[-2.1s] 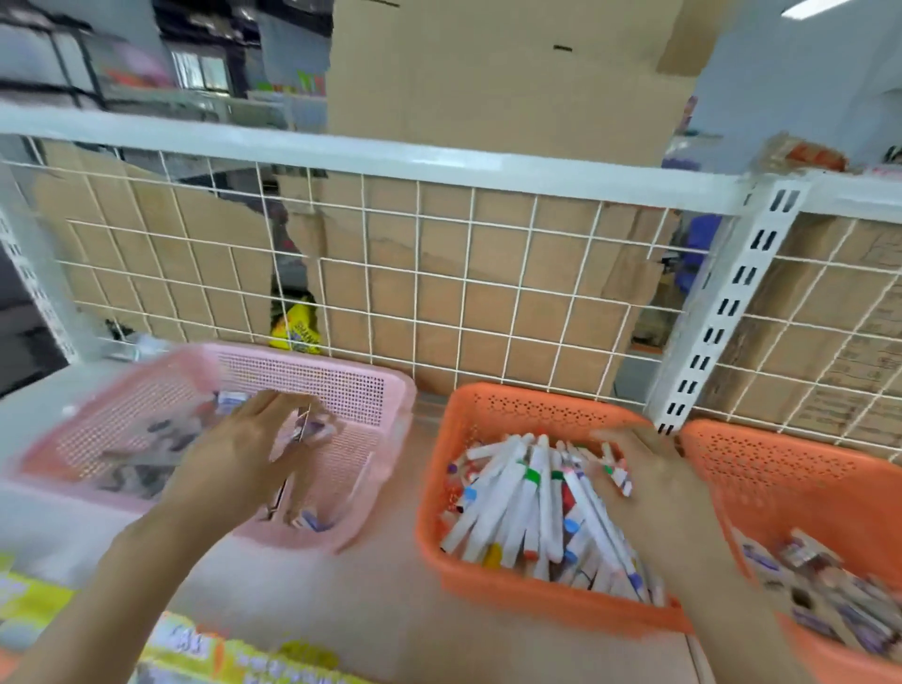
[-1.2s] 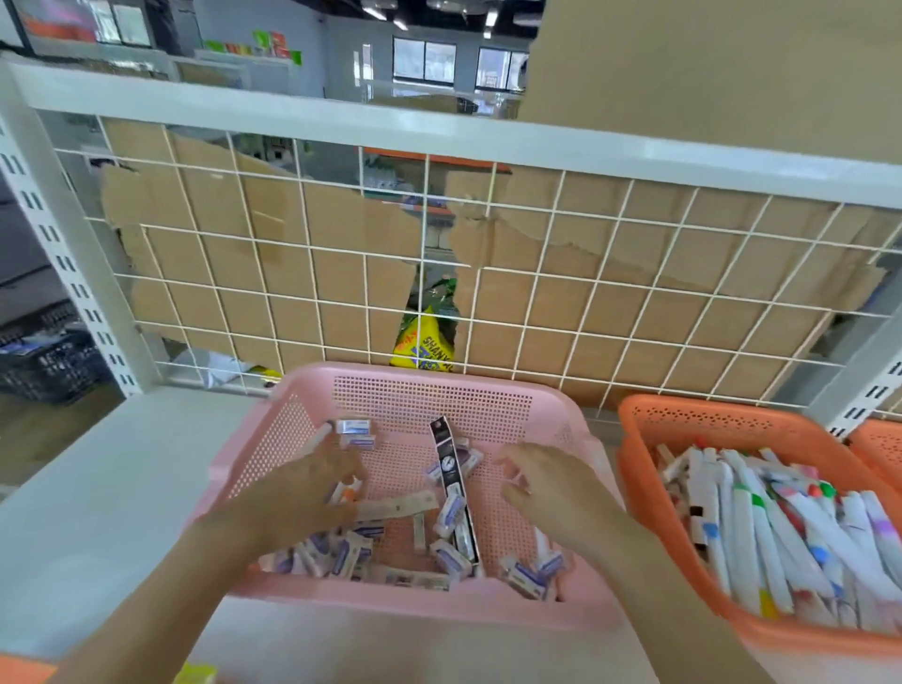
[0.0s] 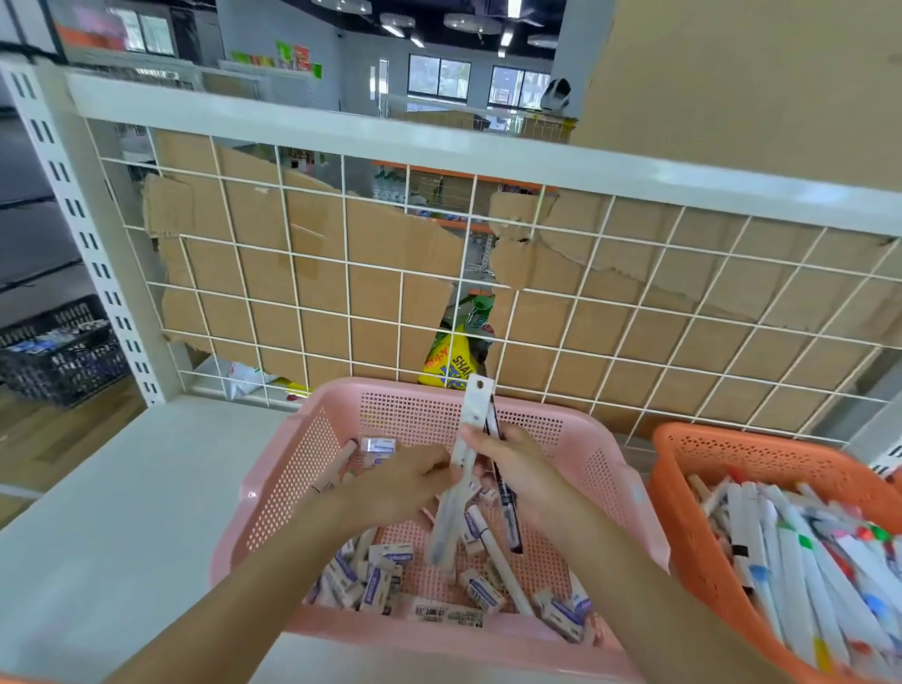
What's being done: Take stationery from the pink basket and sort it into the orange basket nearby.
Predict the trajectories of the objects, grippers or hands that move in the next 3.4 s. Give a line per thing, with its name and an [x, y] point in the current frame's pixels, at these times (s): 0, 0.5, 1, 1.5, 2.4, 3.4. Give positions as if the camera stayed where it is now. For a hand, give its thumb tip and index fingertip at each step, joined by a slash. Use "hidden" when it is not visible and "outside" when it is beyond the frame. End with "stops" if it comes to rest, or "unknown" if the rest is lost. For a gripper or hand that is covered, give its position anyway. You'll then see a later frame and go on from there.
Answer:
black pen refill packet: [503, 479] [538, 409] [531, 405] [569, 371] outside outside
white pen refill packet: [461, 465] [542, 458] [537, 452] [564, 379] outside outside
bunch of small wrapped erasers: hidden hidden [450, 507] [441, 460] [593, 493] outside
left hand: [461, 466]/[462, 482] [483, 552]/[498, 467] [460, 528]/[466, 486] [462, 477]/[460, 450] [612, 523]/[616, 494] outside
right hand: [458, 429]/[457, 444] [524, 417]/[521, 437] [521, 422]/[513, 434] [570, 395]/[573, 392] outside outside

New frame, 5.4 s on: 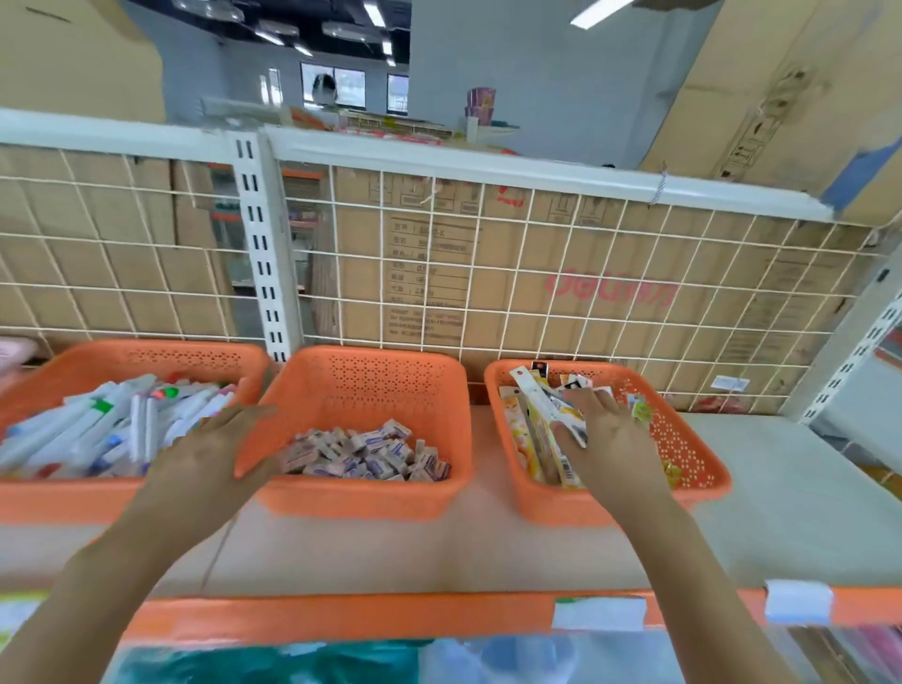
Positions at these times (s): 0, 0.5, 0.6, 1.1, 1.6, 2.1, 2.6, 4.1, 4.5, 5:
left hand: [280, 461]/[269, 412] outside outside outside outside outside outside outside outside outside
right hand: [558, 424]/[564, 400] [302, 601]/[331, 554] [246, 627]/[267, 567] outside outside outside outside outside outside outside

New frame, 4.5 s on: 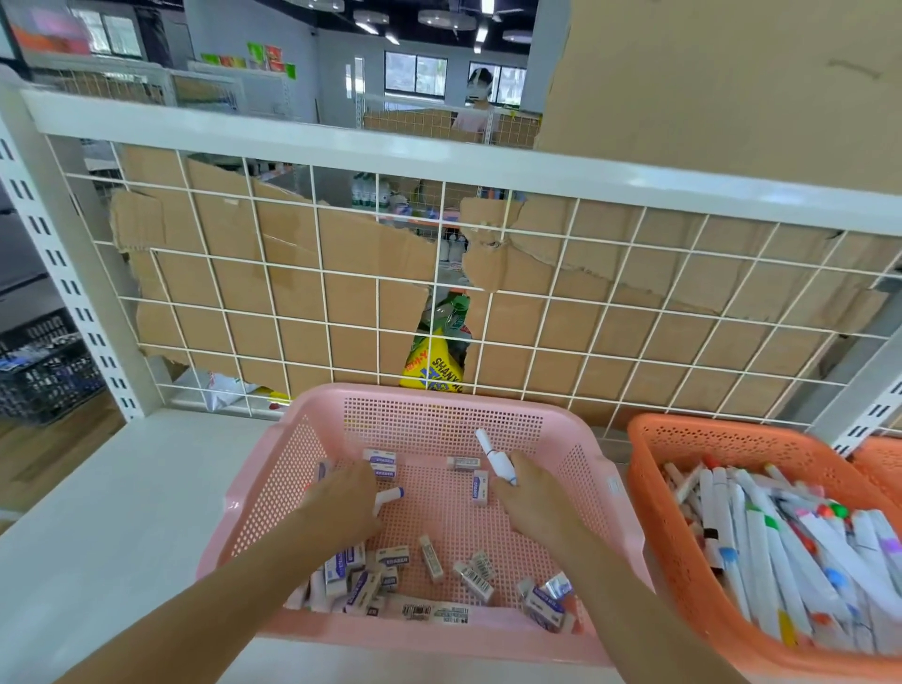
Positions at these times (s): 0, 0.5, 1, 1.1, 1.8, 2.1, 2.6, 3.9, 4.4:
bunch of white markers: [496, 458] [502, 446] [583, 426] [624, 434] outside [856, 467] [865, 538] hidden hidden
bunch of white markers with blue, green and orange ends: [381, 501] [370, 478] [359, 446] [366, 448] [562, 433] [734, 477] [760, 561] hidden hidden
left hand: [379, 508]/[368, 468] [383, 459]/[373, 445] [374, 416]/[377, 417] [379, 417]/[375, 422] [578, 396]/[559, 398] [735, 442]/[736, 439] [754, 492]/[748, 444] [383, 467]/[391, 422] [396, 482]/[387, 445]
right hand: [492, 471]/[495, 464] [496, 459]/[503, 457] [577, 441]/[583, 428] [615, 451]/[617, 450] [896, 479]/outside [864, 488]/[867, 474] [875, 516]/[881, 478] [516, 469]/[474, 440] [454, 499]/[462, 463]

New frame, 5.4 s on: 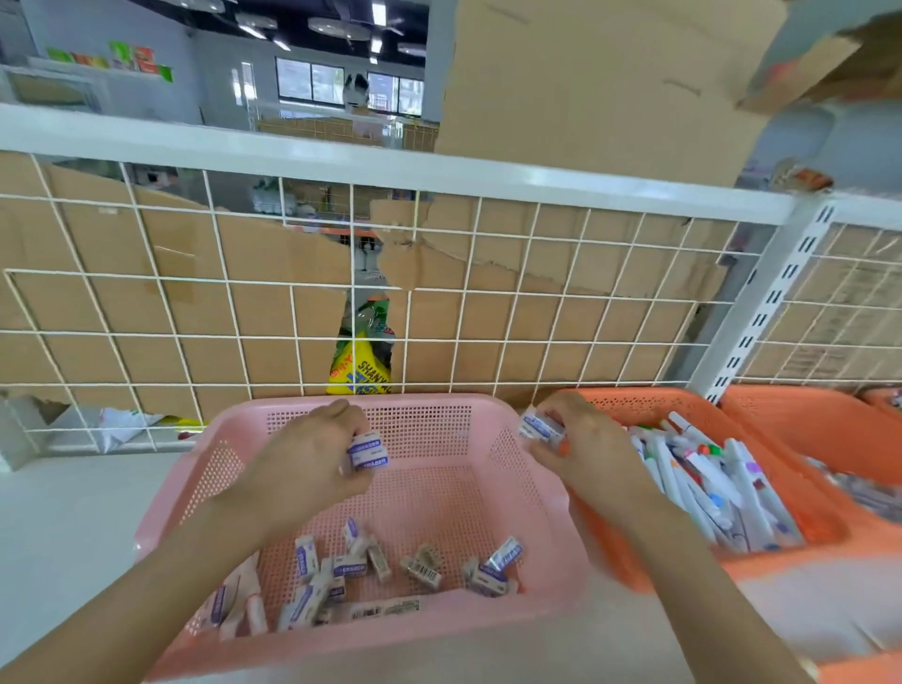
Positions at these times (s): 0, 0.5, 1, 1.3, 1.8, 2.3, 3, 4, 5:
stack of blue-and-white erasers: [368, 451] [475, 468] [693, 442] [812, 453] hidden hidden hidden hidden hidden
pair of blue-and-white erasers: [541, 427] [761, 517] outside outside hidden hidden hidden hidden hidden
bunch of blue-and-white erasers: hidden hidden hidden hidden hidden hidden hidden [358, 542] [372, 511]
left hand: [375, 460]/[366, 437] [473, 490]/[468, 460] [702, 466]/[673, 439] [822, 470]/[798, 442] [881, 464]/[863, 426] [742, 460]/[692, 430] [389, 550]/[379, 491] [289, 499]/[284, 468] [310, 487]/[307, 469]
right hand: [528, 434]/[535, 412] [743, 532]/[764, 509] outside outside outside [866, 463]/[865, 437] [661, 443]/[632, 421] [354, 579]/[335, 519] [363, 529]/[364, 506]

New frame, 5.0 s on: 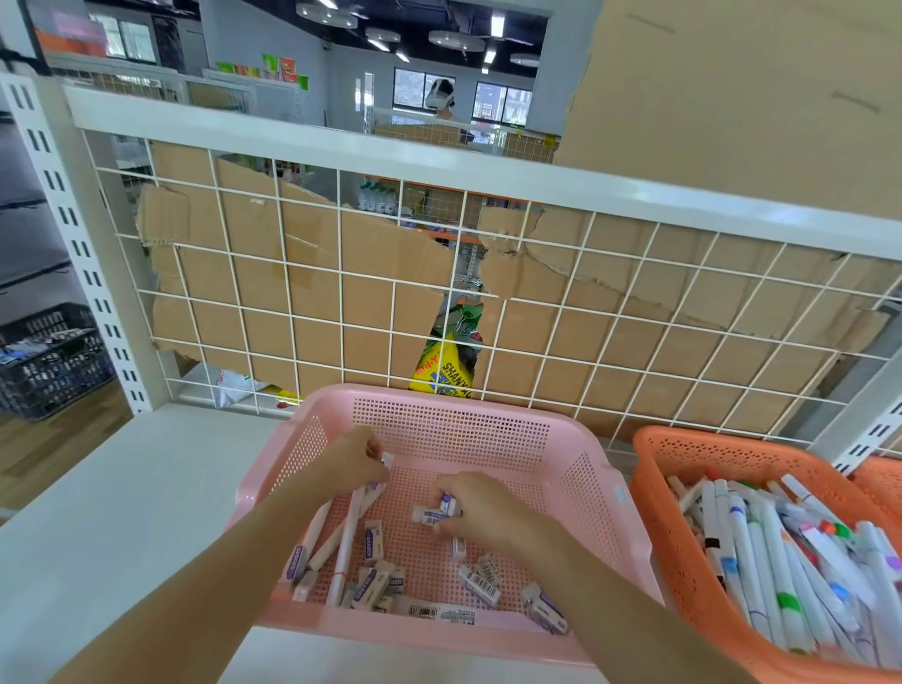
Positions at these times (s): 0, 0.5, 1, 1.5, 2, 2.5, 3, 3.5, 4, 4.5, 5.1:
bunch of small wrapped erasers: [383, 460] [386, 445] [384, 439] [432, 440] [602, 455] outside outside hidden hidden hidden hidden
bunch of blue-and-white erasers: [437, 511] [440, 495] [470, 457] [640, 464] outside outside outside hidden hidden hidden hidden
left hand: [382, 475]/[382, 457] [392, 459]/[391, 444] [393, 451]/[400, 440] [445, 452]/[453, 442] [604, 469]/[639, 459] [889, 572]/outside outside outside [896, 579]/[893, 533] [718, 611]/[686, 552] [423, 499]/[417, 458]
right hand: [427, 526]/[431, 504] [435, 507]/[438, 491] [468, 460]/[460, 431] [635, 468]/[626, 438] outside outside outside outside outside outside [676, 533]/[667, 492]

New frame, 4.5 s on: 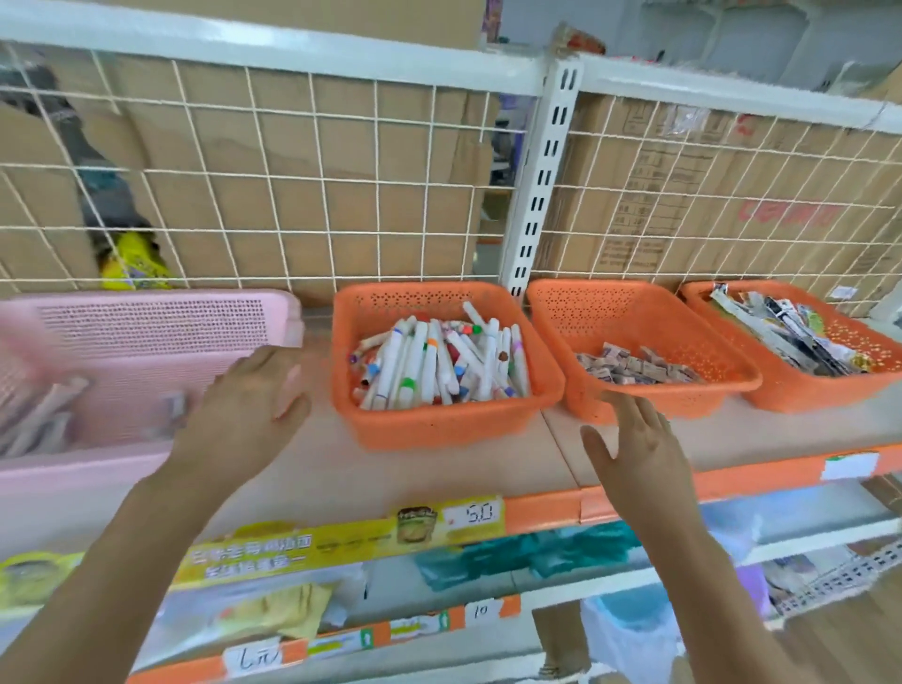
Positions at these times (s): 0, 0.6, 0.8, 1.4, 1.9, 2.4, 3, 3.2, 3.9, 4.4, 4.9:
bunch of white markers with green and orange tips: [42, 416] [42, 416] [42, 416] [38, 432] [41, 396] [29, 338] [223, 312] [300, 310] [420, 355] [428, 367] hidden
handful of blue-and-white erasers: [171, 423] [171, 423] [171, 423] [174, 416] [164, 408] [205, 334] [462, 371] [536, 379] [655, 340] hidden hidden
left hand: [308, 393]/[302, 360] [62, 374]/[64, 341] [38, 377]/[34, 352] [60, 424]/[63, 400] [57, 379]/[60, 372] [45, 322]/[47, 316] [232, 302]/[227, 306] [308, 300]/[304, 301] [423, 323]/[413, 289] [404, 335]/[408, 301] [230, 380]/[212, 347]
right hand: [588, 434]/[602, 398] [288, 346]/[302, 321] [205, 359]/[205, 315] [166, 435]/[173, 386] [154, 423]/[157, 394] [186, 338]/[197, 308] [440, 381]/[457, 344] [516, 389]/[533, 357] [639, 344]/[646, 315] [625, 334]/[625, 312] [493, 330]/[490, 306]

